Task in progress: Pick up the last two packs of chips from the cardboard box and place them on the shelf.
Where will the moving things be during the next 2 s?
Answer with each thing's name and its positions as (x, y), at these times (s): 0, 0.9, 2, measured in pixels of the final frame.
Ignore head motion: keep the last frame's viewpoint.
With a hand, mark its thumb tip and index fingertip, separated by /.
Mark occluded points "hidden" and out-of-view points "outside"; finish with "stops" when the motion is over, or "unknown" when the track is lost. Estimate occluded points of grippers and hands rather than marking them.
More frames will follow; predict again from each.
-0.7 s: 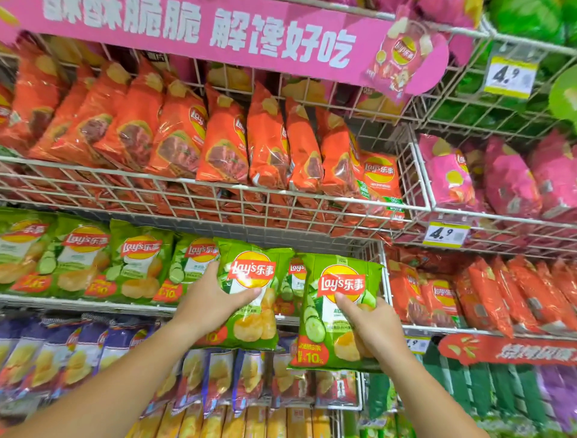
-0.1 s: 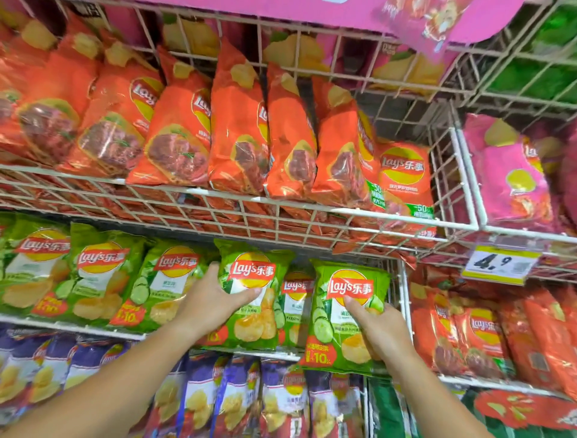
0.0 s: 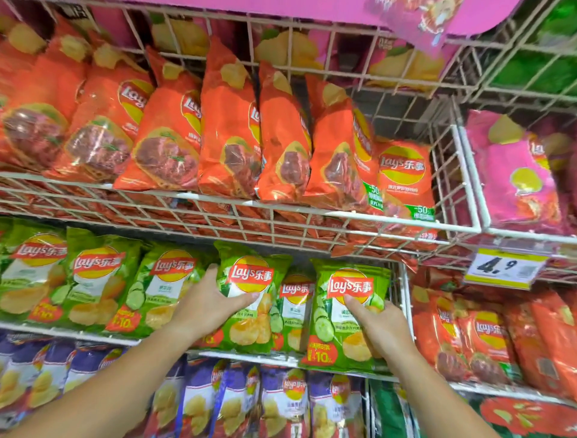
left hand: (258, 290)/(215, 261) (255, 299)/(219, 261) (260, 330)/(258, 278)
right hand: (346, 296)/(361, 310) (338, 305)/(377, 288) (312, 318)/(338, 283)

